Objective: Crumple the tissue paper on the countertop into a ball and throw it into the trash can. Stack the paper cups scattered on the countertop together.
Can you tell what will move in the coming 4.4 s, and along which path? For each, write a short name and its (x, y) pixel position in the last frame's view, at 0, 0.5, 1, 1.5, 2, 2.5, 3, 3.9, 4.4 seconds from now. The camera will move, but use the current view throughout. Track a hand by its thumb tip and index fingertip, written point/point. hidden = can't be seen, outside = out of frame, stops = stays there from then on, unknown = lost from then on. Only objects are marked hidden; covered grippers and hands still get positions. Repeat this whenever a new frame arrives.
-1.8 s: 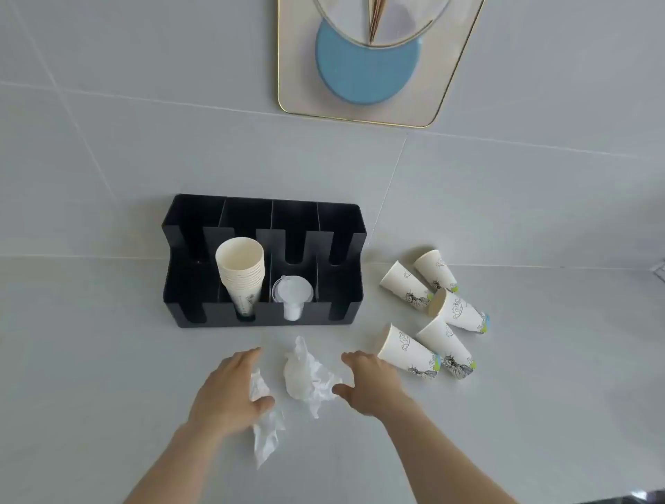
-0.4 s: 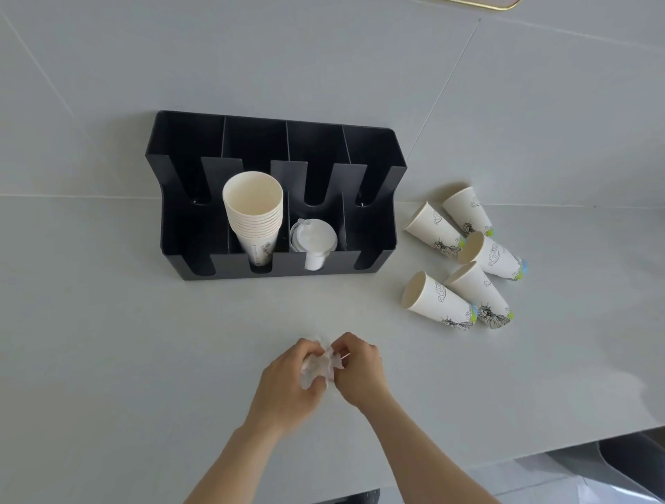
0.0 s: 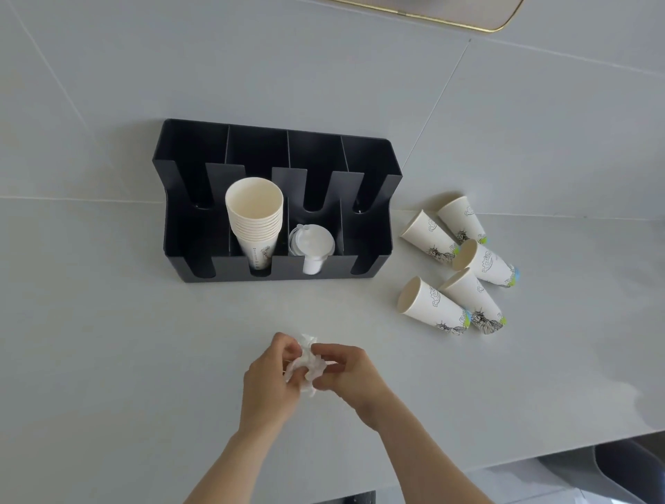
crumpled white tissue paper: (308, 364) (325, 364) (301, 381) (191, 485) outside outside outside outside hidden
left hand: (304, 372)/(299, 357) (343, 387)/(343, 351) (322, 391)/(312, 382) outside outside outside outside outside (263, 365)/(243, 317)
right hand: (314, 387)/(306, 356) (352, 364)/(343, 363) (332, 401)/(320, 377) outside outside outside outside outside (332, 361)/(336, 318)

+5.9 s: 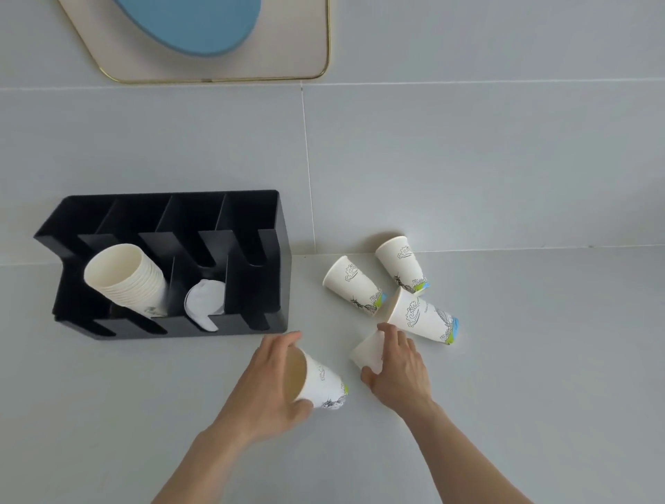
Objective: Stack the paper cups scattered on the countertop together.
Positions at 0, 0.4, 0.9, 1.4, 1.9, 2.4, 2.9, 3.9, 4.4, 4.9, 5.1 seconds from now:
white printed paper cup: (315, 380) (315, 379) (311, 401) (314, 397) (315, 396) (319, 392) (318, 395) (322, 394) (324, 393) (319, 404) (319, 406)
white printed paper cup: (372, 351) (363, 339) (301, 378) (305, 385) (307, 379) (308, 381) (301, 388) hidden hidden hidden hidden
white printed paper cup: (422, 317) (422, 317) (422, 317) (422, 317) (419, 325) (338, 310) (335, 350) (318, 378) (319, 377) hidden hidden
white printed paper cup: (353, 285) (353, 285) (353, 285) (353, 285) (353, 285) (353, 285) (353, 285) (341, 276) (339, 276) (315, 373) (315, 373)
left hand: (310, 401)/(301, 335) (332, 411)/(302, 338) (334, 422)/(293, 342) (334, 419)/(302, 349) (333, 416)/(305, 349) (334, 413)/(303, 350) (337, 416)/(304, 349) (338, 414)/(303, 346) (338, 413)/(303, 346) (337, 414)/(300, 344) (334, 419)/(293, 340)
right hand: (366, 369)/(381, 329) (358, 364)/(381, 301) (308, 405)/(320, 330) (321, 378)/(328, 338) (391, 337)/(403, 291) (328, 336)/(365, 262) (333, 371)/(348, 306) (342, 294)/(359, 270) (329, 306)/(344, 287) (314, 421)/(331, 332) (318, 399)/(328, 330)

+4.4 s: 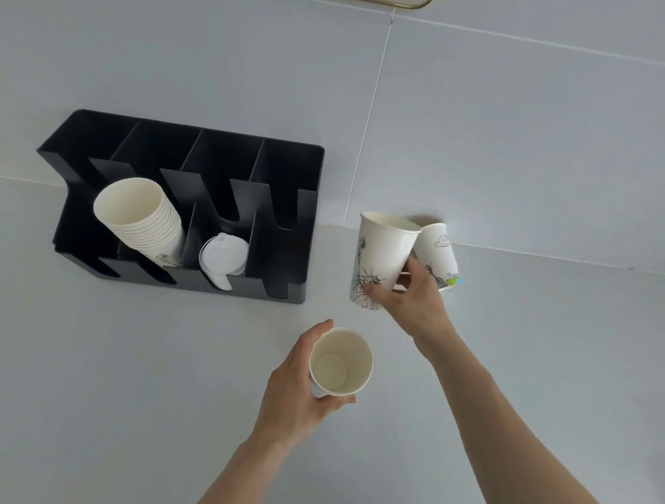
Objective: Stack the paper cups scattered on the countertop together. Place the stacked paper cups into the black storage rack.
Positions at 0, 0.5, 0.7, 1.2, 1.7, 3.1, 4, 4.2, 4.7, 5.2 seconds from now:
white printed paper cup: (336, 374) (333, 390) (333, 393) (338, 376) (338, 374) (332, 391) (342, 380) (342, 381) (294, 367) (101, 220)
white printed paper cup: (381, 258) (345, 362) (346, 363) (344, 363) (344, 360) hidden hidden hidden hidden hidden
white printed paper cup: (437, 255) (437, 255) (437, 255) (437, 255) (430, 255) (345, 362) (345, 364) (345, 366) (300, 322) (87, 134)
left hand: (360, 404)/(334, 328) (361, 406)/(332, 326) (358, 412)/(324, 321) (358, 404)/(330, 324) (357, 402)/(330, 324) (361, 404)/(331, 324) (309, 360)/(316, 362) (310, 360)/(319, 362) (263, 310)/(277, 321) (44, 112)/(72, 138)
right hand: (366, 289)/(383, 271) (341, 414)/(366, 318) (347, 390)/(363, 316) (377, 322)/(385, 292) (423, 271)/(447, 262) (369, 360)/(358, 335) (380, 370)/(385, 382) (379, 370)/(381, 381) (343, 322)/(329, 335) (150, 134)/(146, 157)

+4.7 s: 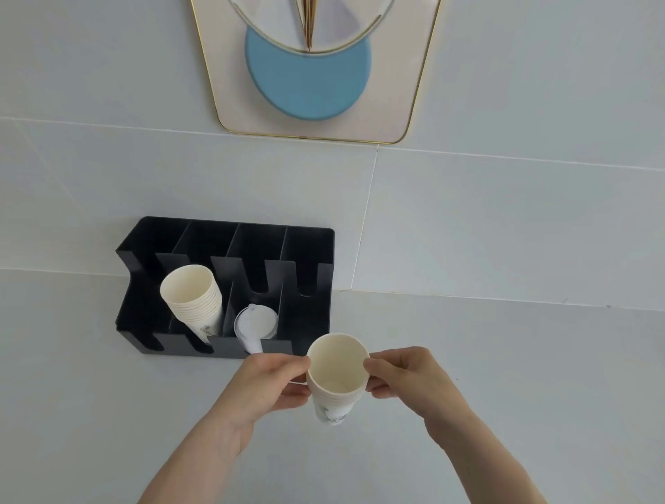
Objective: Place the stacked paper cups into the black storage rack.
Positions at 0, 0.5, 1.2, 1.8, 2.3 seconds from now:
white printed paper cup: (335, 406) (199, 298) (166, 280) hidden hidden
white printed paper cup: (338, 366) (183, 241) (149, 238) (163, 262) (165, 265)
left hand: (306, 360)/(318, 369) (171, 233)/(181, 246) (143, 235)/(149, 244) (156, 263)/(164, 263) (157, 265)/(164, 267)
right hand: (370, 365)/(359, 377) (236, 240)/(230, 254) (197, 242)/(198, 248) (208, 266)/(203, 270) (208, 268)/(215, 279)

